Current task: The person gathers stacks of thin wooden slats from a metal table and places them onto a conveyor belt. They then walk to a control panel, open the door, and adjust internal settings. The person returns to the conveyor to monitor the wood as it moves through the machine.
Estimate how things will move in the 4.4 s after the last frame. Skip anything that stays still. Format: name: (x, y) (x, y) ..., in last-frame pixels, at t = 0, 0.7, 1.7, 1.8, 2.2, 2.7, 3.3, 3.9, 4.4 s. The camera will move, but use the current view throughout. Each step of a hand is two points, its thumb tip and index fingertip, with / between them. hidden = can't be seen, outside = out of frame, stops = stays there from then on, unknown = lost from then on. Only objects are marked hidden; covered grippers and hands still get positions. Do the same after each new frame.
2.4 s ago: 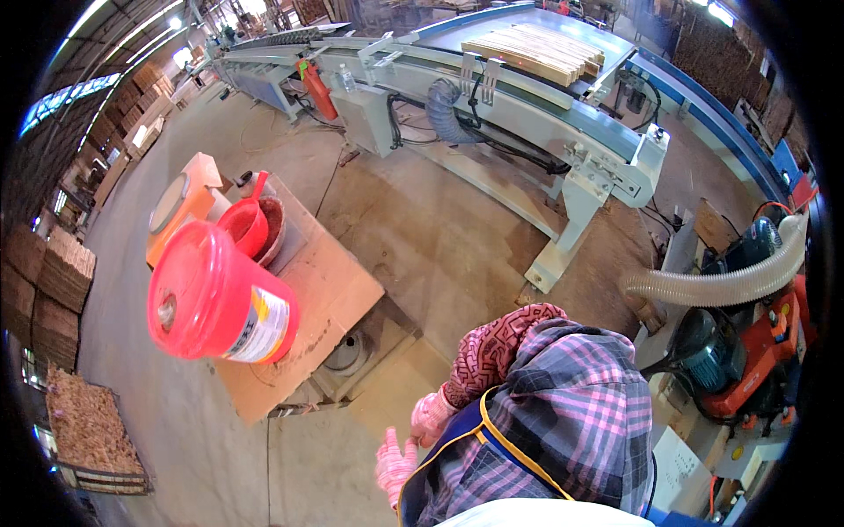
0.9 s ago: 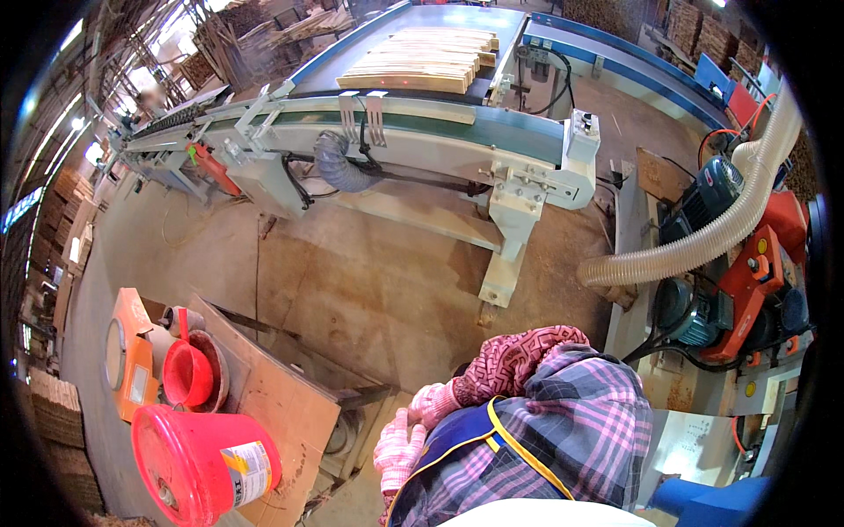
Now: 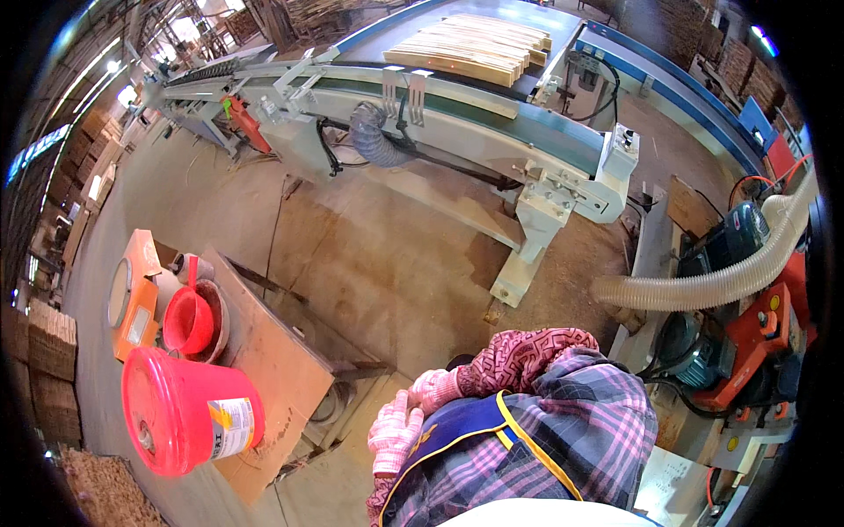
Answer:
left hand: (420, 412)/(400, 394) (425, 414)/(405, 395) (432, 427)/(415, 408) (435, 424)/(420, 405) (428, 376)/(413, 360) (452, 279)/(448, 265) (395, 218)/(397, 211) (350, 282)/(352, 280) (386, 246)/(391, 245)
right hand: (419, 417)/(406, 408) (422, 420)/(413, 410) (426, 433)/(423, 423) (436, 427)/(424, 419) (428, 374)/(425, 370) (442, 285)/(444, 285) (406, 225)/(408, 228) (413, 199)/(415, 204) (435, 241)/(441, 247)

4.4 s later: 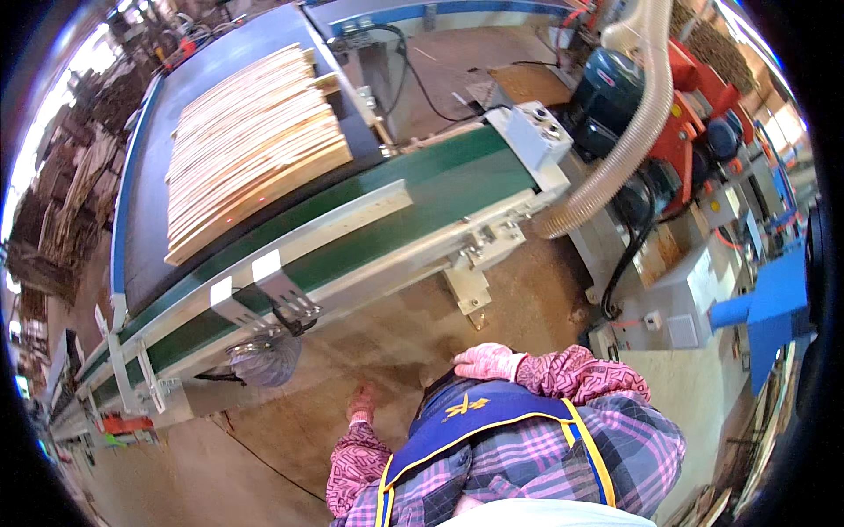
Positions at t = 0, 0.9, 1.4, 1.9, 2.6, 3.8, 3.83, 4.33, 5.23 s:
left hand: (371, 393)/(368, 384) (618, 258)/(616, 245) (611, 160)/(602, 149) (582, 107)/(566, 104) (519, 52)/(505, 53) (428, 55)/(412, 65) (427, 54)/(411, 65) (428, 51)/(412, 61) (443, 75)/(432, 87)
right hand: (458, 372)/(456, 363) (599, 257)/(592, 252) (586, 203)/(583, 205) (529, 145)/(522, 149) (514, 106)/(513, 113) outside outside (291, 48)/(272, 48) (247, 70)/(233, 77)

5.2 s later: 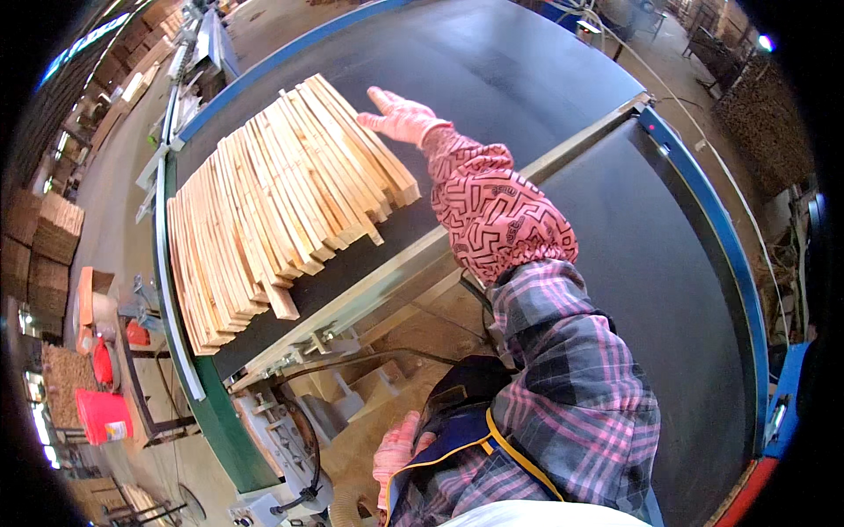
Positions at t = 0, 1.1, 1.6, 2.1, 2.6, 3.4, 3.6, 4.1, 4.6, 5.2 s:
left hand: (429, 439)/(411, 420) (454, 427)/(434, 404) (375, 502)/(357, 482) outside/(345, 505) outside outside outside (215, 509)/(214, 496) (180, 484)/(176, 476) (149, 400)/(148, 386)
right hand: (359, 118)/(380, 93) (433, 86)/(416, 99) (301, 308)/(294, 284) (216, 399)/(227, 392) (356, 368)/(346, 372) (367, 464)/(366, 453) (370, 463)/(369, 454) (358, 483)/(364, 476) (221, 474)/(230, 468) (197, 392)/(199, 388)

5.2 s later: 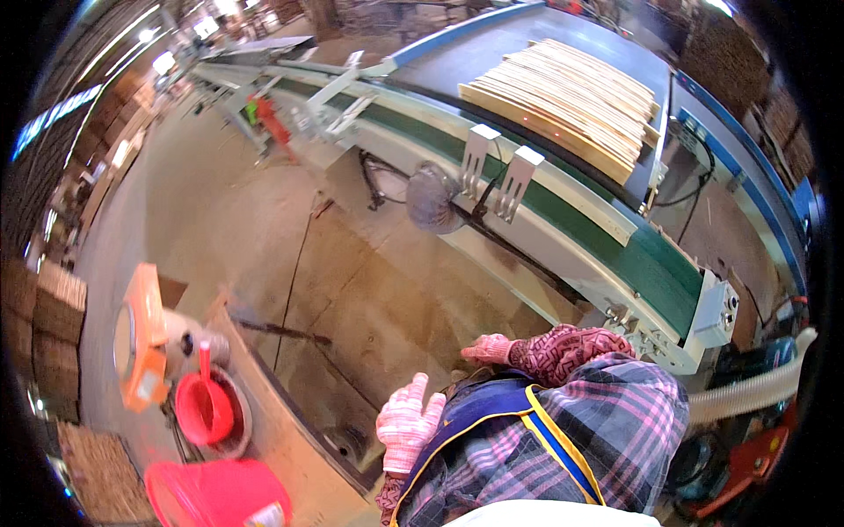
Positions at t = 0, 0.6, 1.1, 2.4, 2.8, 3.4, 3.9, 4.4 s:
left hand: (441, 401)/(419, 380) (361, 272)/(360, 251) (316, 229)/(317, 217) (314, 178)/(316, 182) (331, 168)/(333, 173) (261, 186)/(263, 186) (255, 219)/(261, 224) (251, 178)/(255, 176)
right hand: (475, 365)/(469, 362) (400, 299)/(400, 297) (409, 83)/(420, 71) (435, 74)/(451, 62) (424, 42)/(422, 51) (296, 86)/(300, 96) (264, 132)/(273, 137) (256, 160)/(266, 164)

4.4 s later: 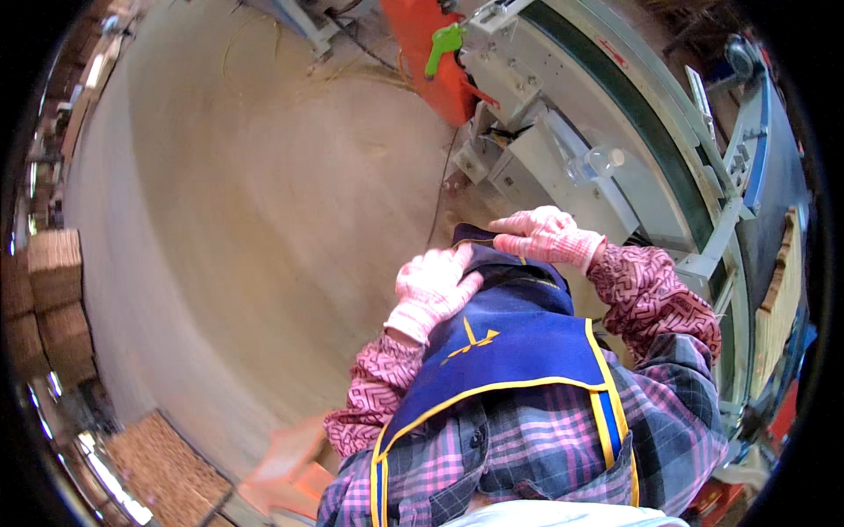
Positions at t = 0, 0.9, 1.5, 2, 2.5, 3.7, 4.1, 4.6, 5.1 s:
left hand: (478, 281)/(467, 252) (339, 222)/(342, 211) (355, 265)/(354, 241) (353, 265)/(355, 238) (353, 263)/(356, 236) (355, 265)/(360, 237) (359, 252)/(365, 227) (388, 234)/(397, 210) (487, 203)/(500, 186)
right hand: (500, 246)/(498, 228) (479, 242)/(482, 247) (516, 192)/(512, 193) (512, 195)/(505, 197) (521, 189)/(516, 187) (518, 191)/(514, 189) (522, 189)/(520, 192) (530, 195)/(518, 192) (535, 195)/(524, 193)

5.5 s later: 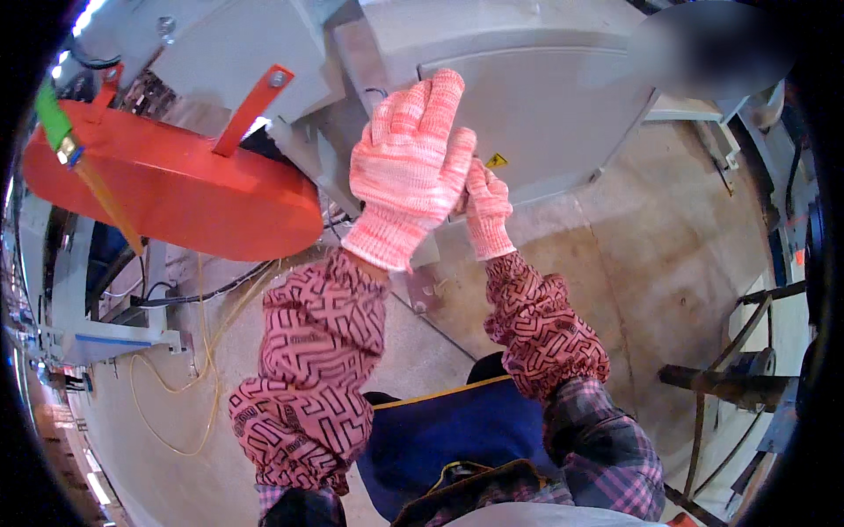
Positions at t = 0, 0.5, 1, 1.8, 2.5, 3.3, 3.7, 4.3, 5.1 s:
gray metal control cabinet door: (534, 119) (534, 119) (534, 119) (543, 98) (594, 149) (618, 162) (615, 155) (608, 151) (671, 137)
left hand: (463, 137)/(453, 80) (459, 108)/(482, 52) (475, 92)/(485, 45) (468, 154)/(464, 185) (530, 215)/(513, 214) (598, 279)/(579, 269) (597, 275)/(575, 266) (601, 274)/(582, 270) (489, 336)/(499, 302)
right hand: (469, 159)/(457, 172) (458, 158)/(439, 188) (460, 162)/(440, 186) (456, 178)/(460, 163) (568, 227)/(573, 215) (589, 266)/(604, 242) (588, 256)/(586, 253) (611, 240)/(596, 264) (567, 92)/(568, 83)

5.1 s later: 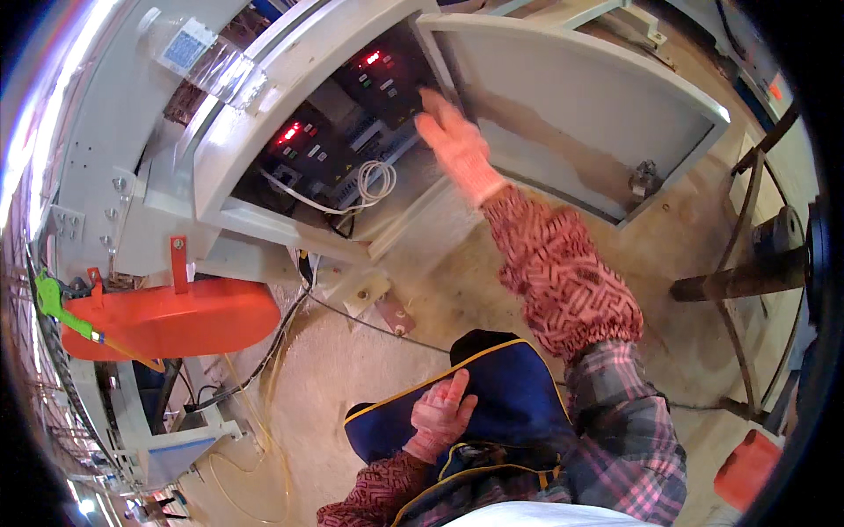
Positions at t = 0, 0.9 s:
right hand: (425, 120)/(429, 101) (390, 63)/(406, 61)

